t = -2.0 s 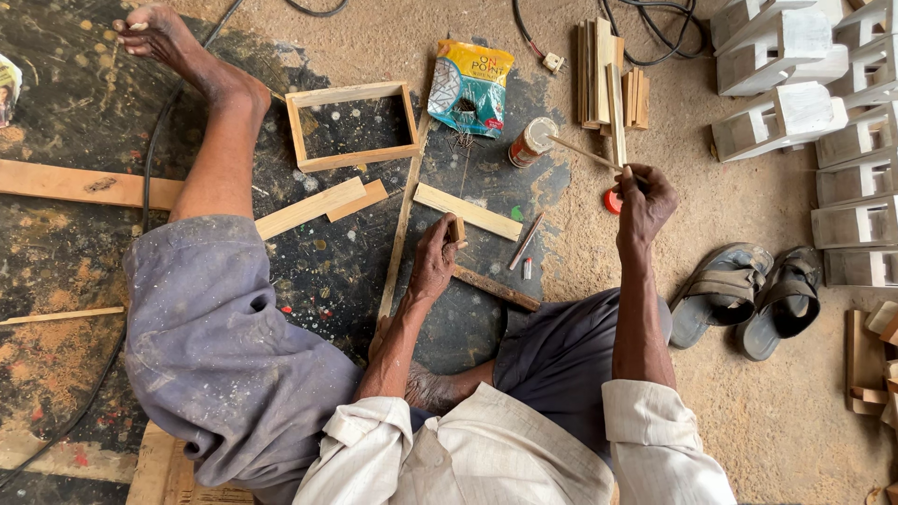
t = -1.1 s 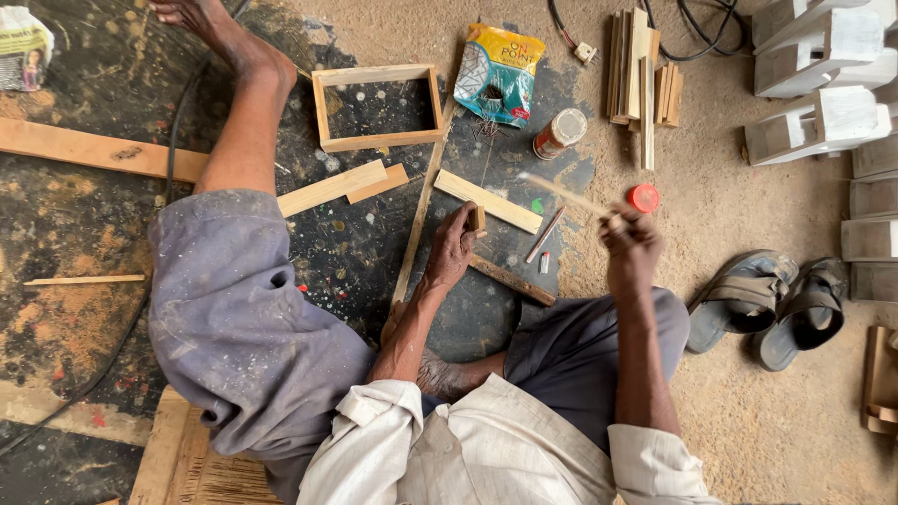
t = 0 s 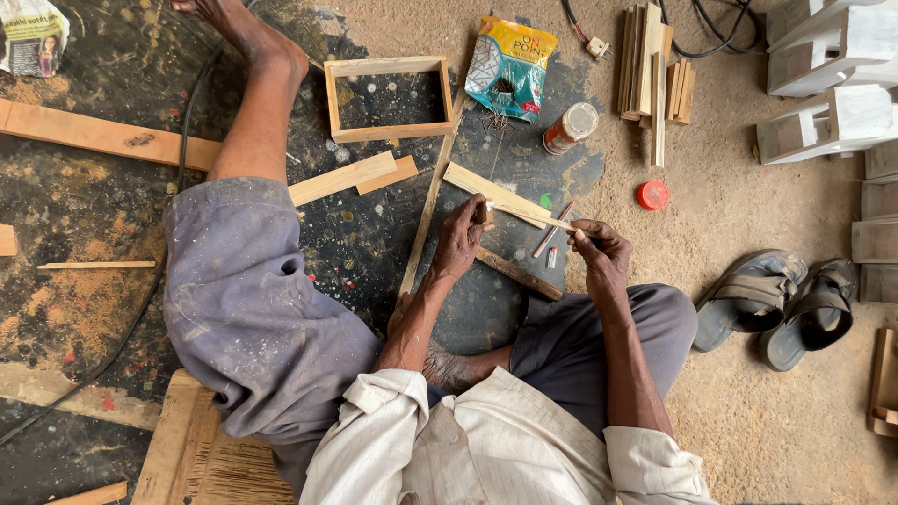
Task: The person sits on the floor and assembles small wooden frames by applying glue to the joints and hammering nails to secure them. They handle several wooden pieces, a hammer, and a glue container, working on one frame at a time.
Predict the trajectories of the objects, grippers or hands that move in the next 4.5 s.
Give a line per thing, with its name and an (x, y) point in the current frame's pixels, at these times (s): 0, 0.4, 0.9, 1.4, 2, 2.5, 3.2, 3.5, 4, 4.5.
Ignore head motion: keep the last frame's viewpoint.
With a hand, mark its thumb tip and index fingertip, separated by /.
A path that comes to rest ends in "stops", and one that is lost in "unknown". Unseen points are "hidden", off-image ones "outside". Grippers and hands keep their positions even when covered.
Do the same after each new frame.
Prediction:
thin wooden glue stick: (535, 216) (533, 230) (549, 225) (569, 214) (597, 208) (603, 192) (704, 95) (686, 70) (674, 72) (704, 71)
short wooden block: (485, 213) (487, 209) (499, 211) (518, 206) (551, 195) (551, 193) (556, 182) (570, 172) (562, 166) (595, 164)
left hand: (488, 217)/(490, 183) (488, 213)/(491, 178) (504, 213)/(506, 179) (522, 210)/(525, 178) (558, 197)/(557, 167) (556, 196)/(556, 163) (554, 194)/(558, 164) (571, 180)/(573, 155) (562, 173)/(566, 147) (594, 173)/(600, 142)
right hand: (577, 231)/(572, 222) (576, 233)/(571, 226) (591, 229)/(587, 222) (611, 222)/(606, 216) (645, 215)/(640, 209) (648, 202)/(642, 195) (730, 131)/(726, 136) (716, 93)/(722, 83) (696, 104)/(705, 94) (731, 103)/(741, 91)

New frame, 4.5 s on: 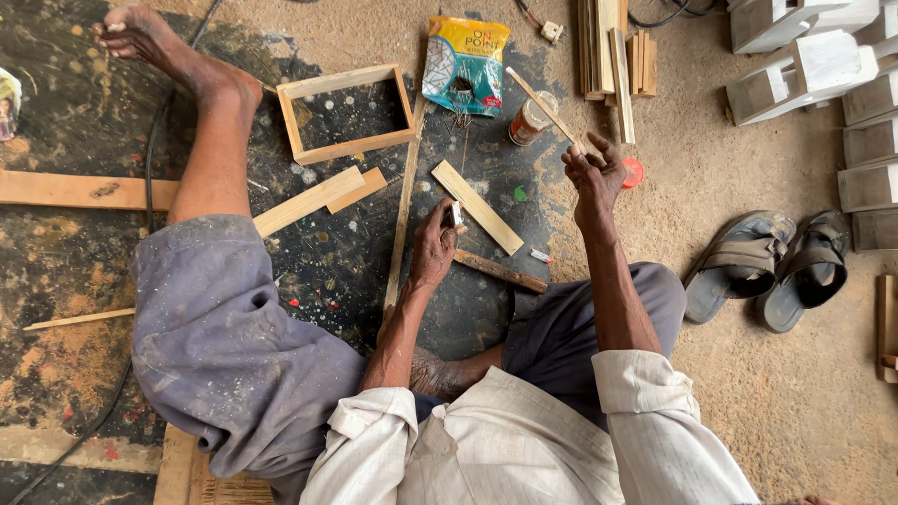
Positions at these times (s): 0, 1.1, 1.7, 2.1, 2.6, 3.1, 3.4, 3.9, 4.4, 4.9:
thin wooden glue stick: (544, 109) (573, 84) stops
short wooden block: (455, 213) (574, 199) (632, 140) (635, 163) (601, 164) hidden hidden hidden hidden hidden
pale wooden slat: (477, 208) (509, 188) (540, 125) (591, 152) (552, 159) (569, 141) (576, 141) (584, 142) (595, 138) (617, 127)
left hand: (456, 221)/(456, 191) (516, 204)/(535, 173) (572, 135)/(587, 106) (630, 157)/(643, 120) (600, 162)/(600, 132) (615, 150)/(615, 124) (619, 150)/(621, 124) (629, 151)/(630, 127) (639, 145)/(640, 121) (656, 136)/(661, 112)
right hand: (573, 141)/(587, 124) (572, 212)/(581, 189) (627, 150)/(640, 128) (623, 162)/(627, 144) (595, 160)/(597, 139) (611, 152)/(611, 129) (615, 153)/(616, 127) (617, 156)/(618, 132) (631, 155)/(630, 128) (648, 146)/(646, 120)

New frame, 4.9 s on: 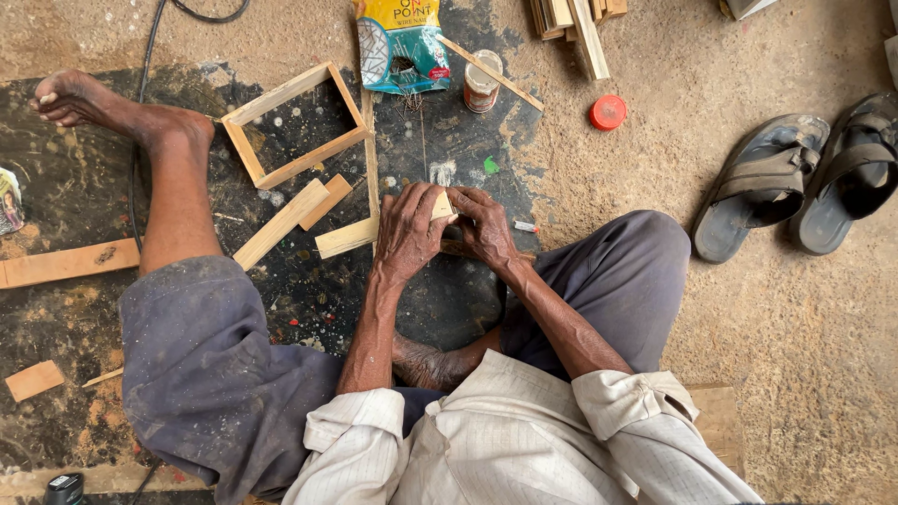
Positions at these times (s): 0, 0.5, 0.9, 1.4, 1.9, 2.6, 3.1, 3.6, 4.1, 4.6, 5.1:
pale wooden slat: (384, 226) (364, 226) (366, 223) (327, 228) (314, 210) (326, 197) stops
wooden-handled hammer: (456, 247) (456, 247) (456, 247) (423, 255) (412, 237) (444, 189) (411, 195) (412, 196) (407, 193) (413, 195) (412, 200)
left hand: (445, 218)/(440, 188) (427, 219)/(421, 190) (432, 219)/(428, 189) (386, 221)/(382, 196) (366, 204)/(368, 186) (379, 189)/(379, 165) (387, 193)/(385, 170) (385, 189)/(383, 175) (391, 193)/(385, 176) (393, 194)/(387, 173) (387, 202)/(384, 181)
right hand: (461, 216)/(440, 192) (434, 240)/(429, 202) (453, 232)/(445, 198) (421, 274)/(403, 240) (426, 246)/(420, 231) (438, 216)/(452, 177) (426, 218)/(411, 194) (421, 218)/(409, 193) (427, 219)/(405, 192) (438, 223)/(413, 192) (437, 229)/(415, 201)

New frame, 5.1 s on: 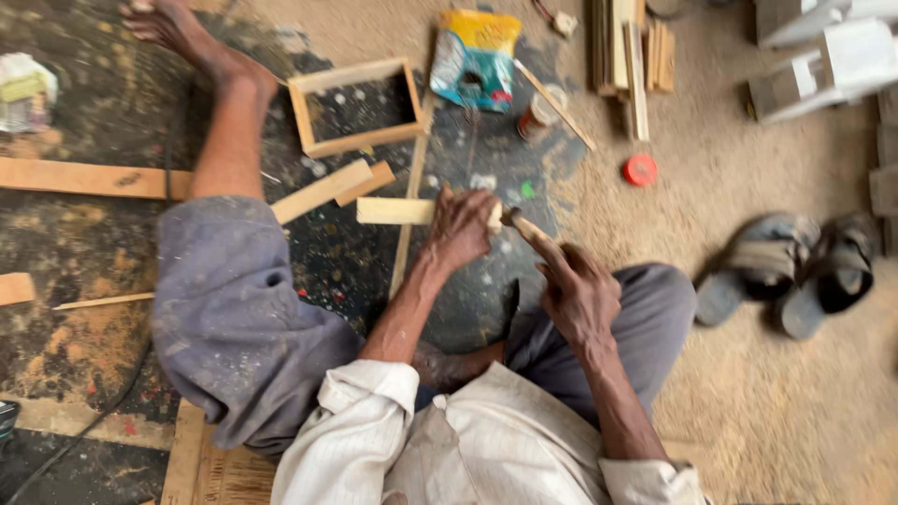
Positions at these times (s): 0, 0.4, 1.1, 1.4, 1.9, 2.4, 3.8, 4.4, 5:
pale wooden slat: (428, 212) (418, 224) (432, 222) (438, 220) (440, 221) (442, 225) (454, 225) stops
left hand: (486, 228)/(492, 208) (471, 232)/(480, 220) (485, 233)/(490, 221) (492, 236)/(499, 218) (495, 234)/(499, 223) (498, 238)/(503, 221) (508, 240)/(513, 220) stops
right hand: (547, 271)/(542, 238) (534, 283)/(528, 252) (545, 280)/(537, 248) (553, 276)/(548, 248) (555, 281)/(544, 252) (553, 282)/(545, 251) (570, 281)/(560, 251) stops

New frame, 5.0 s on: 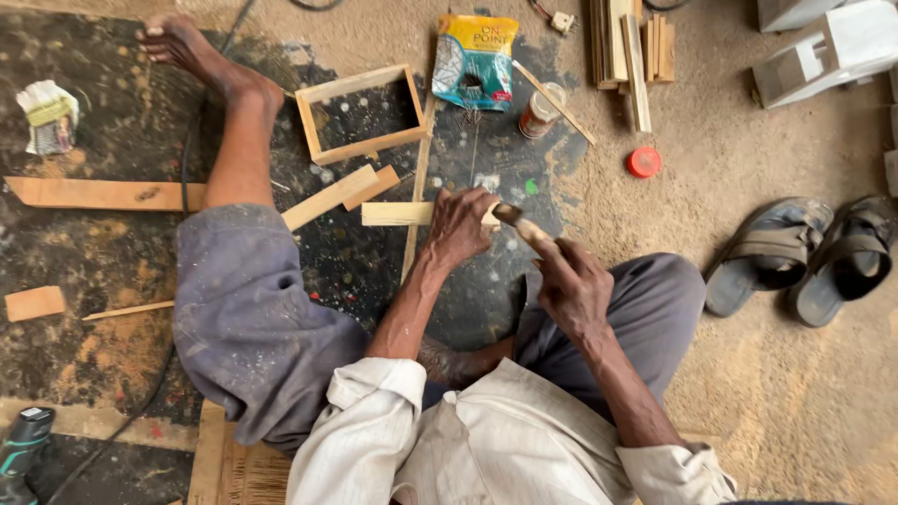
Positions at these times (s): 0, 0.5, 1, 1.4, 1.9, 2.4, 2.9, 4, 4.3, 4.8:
short wooden block: hidden hidden hidden (383, 252) (335, 240) (268, 227) (271, 220) (277, 221) (274, 223) (269, 221)
pale wooden slat: (429, 213) (434, 215) (395, 229) (324, 217) (285, 213) (305, 185) (315, 196) (324, 202) stops
wooden-handled hammer: (532, 233) (536, 241) (493, 305) (377, 267) stops
short wooden block: (372, 188) (372, 188) (372, 188) (372, 188) (337, 176) (397, 202) (414, 203) (416, 211) (414, 207) (411, 201)
pale wooden slat: (330, 196) (330, 196) (330, 196) (330, 196) (286, 168) (248, 169) stops
left hand: (490, 228)/(497, 197) (493, 232)/(499, 212) (434, 270)/(454, 253) (361, 259)/(370, 237) (296, 183)/(260, 182) (307, 192)/(312, 152) (325, 210)/(347, 180) (379, 217)/(371, 174) (384, 213)/(379, 184) (382, 207)/(380, 179)
right hand: (541, 260)/(533, 231) (544, 271)/(534, 234) (502, 317)/(503, 274) (391, 196)/(370, 164) (318, 168)/(289, 130) (374, 199)/(383, 159) (372, 203)/(376, 176) (373, 204)/(371, 171) (378, 203)/(372, 176) (380, 203)/(371, 174)

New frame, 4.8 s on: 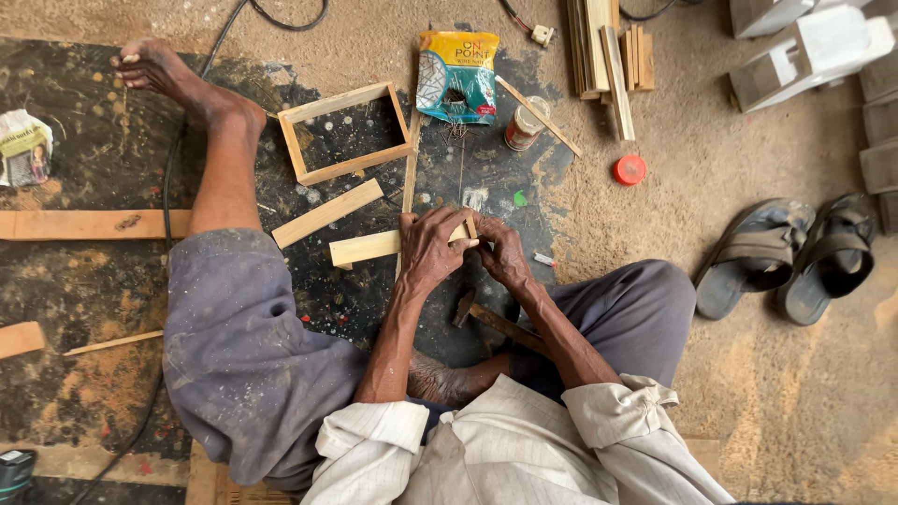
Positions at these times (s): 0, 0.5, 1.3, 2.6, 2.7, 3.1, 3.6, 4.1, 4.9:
thin wooden glue stick: (537, 115) (544, 114) (592, 122) (616, 112) (611, 123) (612, 130) (566, 112) (571, 115) (565, 209)
pale wooden slat: (398, 243) (410, 238) (420, 238) (417, 242) stops
short wooden block: (470, 227) (491, 221) (502, 219) (500, 222) stops
left hand: (468, 244)/(467, 214) (478, 236)/(475, 208) stops
right hand: (464, 239)/(457, 208) (564, 151)/(616, 116) (614, 113)/(616, 113) (668, 101)/(653, 113) (666, 124)/(650, 124) (643, 124)/(639, 125) (567, 101)/(573, 101) (573, 100)/(576, 99) (609, 213)/(599, 205)

